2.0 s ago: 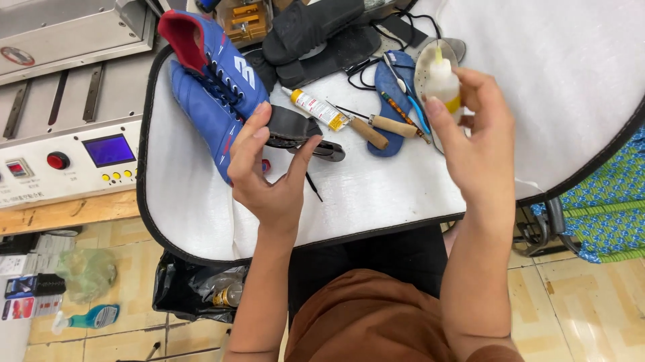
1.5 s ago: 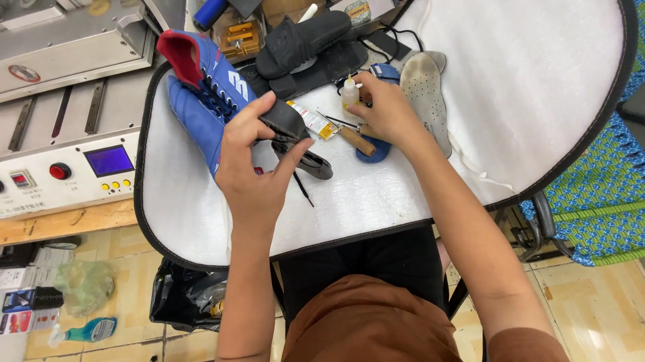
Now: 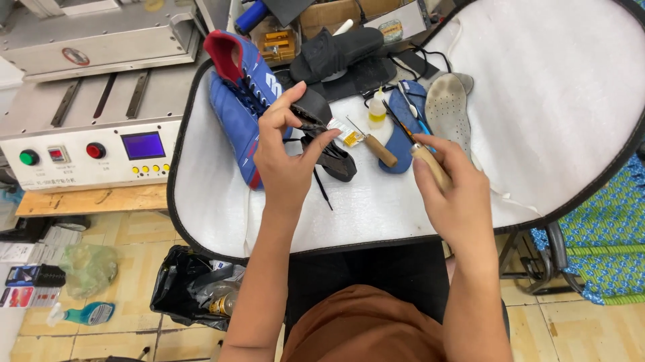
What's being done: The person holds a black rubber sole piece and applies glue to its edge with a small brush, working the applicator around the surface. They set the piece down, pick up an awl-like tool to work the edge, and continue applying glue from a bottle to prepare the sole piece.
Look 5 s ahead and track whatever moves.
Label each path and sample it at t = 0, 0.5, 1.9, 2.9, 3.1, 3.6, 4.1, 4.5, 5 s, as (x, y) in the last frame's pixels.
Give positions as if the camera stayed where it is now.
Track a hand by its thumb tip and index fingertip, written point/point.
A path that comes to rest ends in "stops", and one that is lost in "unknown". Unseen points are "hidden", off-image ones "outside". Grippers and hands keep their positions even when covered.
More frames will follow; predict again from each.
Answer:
black heeled shoe sole: (322, 133) (318, 134) (332, 130) stops
thin metal tool with pale wooden handle: (420, 152) (365, 162) (356, 143) (351, 139) (355, 141) (368, 156) (361, 143) (360, 147) (364, 150)
left hand: (335, 128)/(300, 129) (326, 130)/(297, 131) (321, 115)/(320, 122) (307, 111)/(311, 112) (316, 114)/(323, 113) stops
right hand: (419, 163)/(415, 139) (371, 173)/(364, 147) (385, 165)/(359, 140) (366, 162)/(354, 131) (366, 172)/(361, 135) (372, 149)/(344, 148) (374, 166)/(362, 135) (372, 171)/(363, 139) (370, 162)/(356, 143)

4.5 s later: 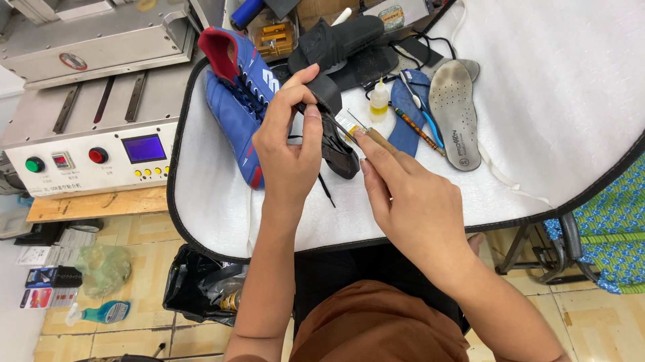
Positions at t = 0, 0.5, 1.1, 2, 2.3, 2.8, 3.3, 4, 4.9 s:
thin metal tool with pale wooden handle: (355, 142) (360, 145) (353, 139) (359, 145) (353, 136) (358, 148) (362, 161) (341, 156) (349, 166)
left hand: (309, 109)/(318, 107) (308, 109)/(316, 107) (309, 107)/(318, 106) (308, 106)/(314, 107) (302, 107)/(309, 106) (301, 106)/(308, 109) (315, 105)/(304, 115) (317, 107)/(304, 124) (317, 110)/(302, 125)
right hand: (369, 167)/(359, 133) (367, 157)/(353, 137) (362, 162)/(353, 131) (363, 154)/(352, 136) (365, 154)/(354, 125) (362, 145)/(339, 145) (370, 175)/(360, 146) (351, 172)/(347, 143) (350, 177)/(343, 150)

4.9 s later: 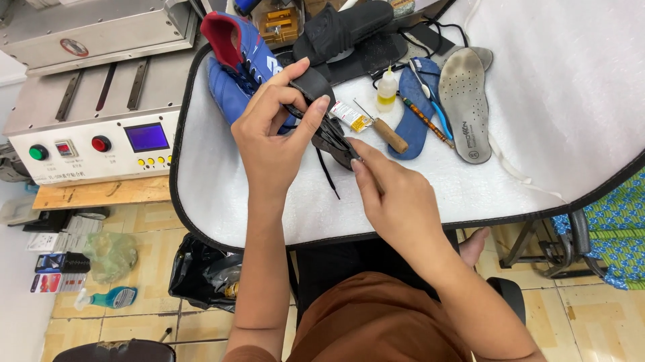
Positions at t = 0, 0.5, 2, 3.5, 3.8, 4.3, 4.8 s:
black heeled shoe sole: (326, 121) (322, 122) (298, 133) (304, 134) stops
thin metal tool with pale wooden handle: (356, 158) (356, 158) (355, 182) (350, 184) (348, 179) (352, 183) (344, 173)
left hand: (324, 99)/(308, 114) (318, 99)/(303, 112) (289, 127)/(279, 133) (301, 133)/(293, 135) (299, 133)/(291, 135) (303, 132)/(296, 134) (301, 129)/(296, 131)
right hand: (357, 169)/(350, 141) (362, 165)/(354, 135) (350, 185)/(336, 158) (348, 188)/(337, 161) (353, 178)/(330, 170) (346, 190)/(336, 167) (356, 183)/(341, 156)

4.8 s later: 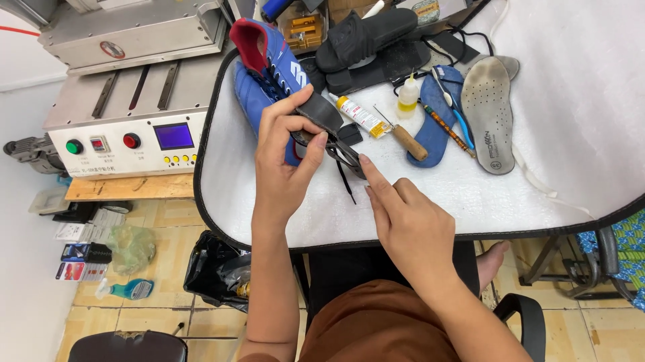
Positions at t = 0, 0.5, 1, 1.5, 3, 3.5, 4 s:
black heeled shoe sole: (330, 134) (324, 128) (329, 132) (338, 129) (352, 119) stops
thin metal tool with pale wooden handle: (363, 176) (375, 180) (380, 184) (372, 177) (383, 175) (395, 180) (377, 175)
left hand: (323, 131)/(318, 133) (312, 123)/(309, 124) (324, 128)/(311, 137) (337, 123)/(319, 134) (352, 113)/(334, 132) stops
right hand: (374, 186)/(361, 159) (372, 189)/(362, 160) (376, 190)/(368, 164) (377, 179)/(364, 152) (376, 179)/(369, 159) (393, 183)/(387, 156) (379, 184)/(376, 153)

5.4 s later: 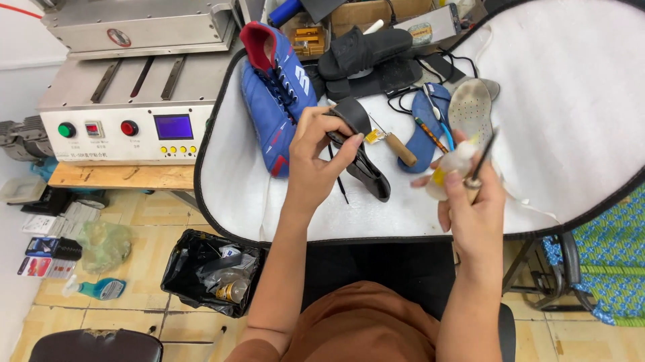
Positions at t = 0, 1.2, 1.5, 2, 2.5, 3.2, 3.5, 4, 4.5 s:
black heeled shoe sole: (361, 149) (357, 154) (357, 153) (358, 156) (374, 155) (395, 144) (390, 144) (391, 146) (391, 149)
small squeeze bottle of yellow glue: (450, 168) (415, 198) (416, 197) (445, 181) (417, 99) (418, 106) stops
thin metal tool with pale wooden handle: (473, 181) (445, 226) (446, 227) (479, 210) (434, 95) (455, 97) (427, 198) (418, 195) (414, 189)
left hand: (361, 135)/(349, 134) (357, 160)/(355, 157) (357, 159)/(354, 158) (355, 155)/(349, 155) (366, 150)/(356, 161) (392, 129)/(377, 139) (388, 129)/(372, 137) (392, 139)/(370, 143) (391, 141)/(365, 142)
right hand: (449, 164)/(450, 146) (405, 204)/(417, 182) (408, 204)/(416, 183) (435, 188)/(461, 159) (409, 112)/(429, 87) (456, 101)/(453, 92) (429, 200)/(423, 182) (419, 198)/(411, 179) (417, 191)/(407, 170)

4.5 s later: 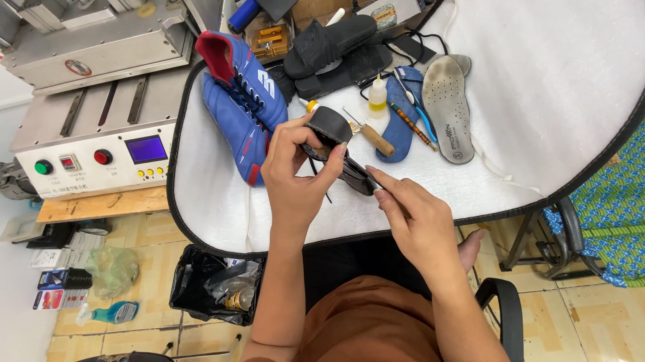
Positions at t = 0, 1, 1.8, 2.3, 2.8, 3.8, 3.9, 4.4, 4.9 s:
thin metal tool with pale wooden handle: (377, 187) (381, 182) (371, 173) (385, 183) (378, 185) (371, 175) (373, 177) (381, 179) (381, 181)
left hand: (342, 143)/(315, 148) (349, 141)/(322, 144) (345, 142)/(318, 146) (347, 141)/(320, 145) (348, 140)/(321, 141) (347, 130)/(320, 135) stops

